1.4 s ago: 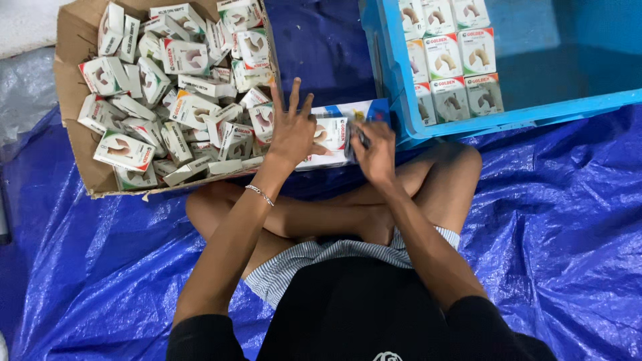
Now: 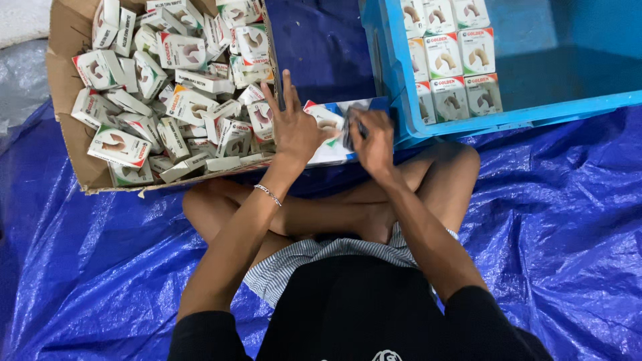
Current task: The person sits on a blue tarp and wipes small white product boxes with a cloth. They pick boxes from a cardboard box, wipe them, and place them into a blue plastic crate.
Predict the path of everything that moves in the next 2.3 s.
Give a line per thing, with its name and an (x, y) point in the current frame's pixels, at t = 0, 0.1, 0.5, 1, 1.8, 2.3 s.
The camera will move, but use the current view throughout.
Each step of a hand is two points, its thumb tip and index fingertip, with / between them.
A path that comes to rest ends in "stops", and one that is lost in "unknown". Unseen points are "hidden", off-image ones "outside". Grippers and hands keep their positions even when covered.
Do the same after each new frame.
grey wiping cloth: (352, 130) (355, 118) (357, 140) (354, 119) (345, 121) (347, 153)
left hand: (339, 133)/(302, 125) (338, 132)/(302, 126) (330, 154)/(306, 120) (344, 145)/(307, 129) (332, 166)/(312, 114) (325, 163)/(316, 116)
right hand: (351, 120)/(350, 111) (354, 109)/(351, 99) (351, 135)/(348, 127) (353, 109)/(351, 100) (340, 110)/(337, 102) (339, 153)/(340, 144)

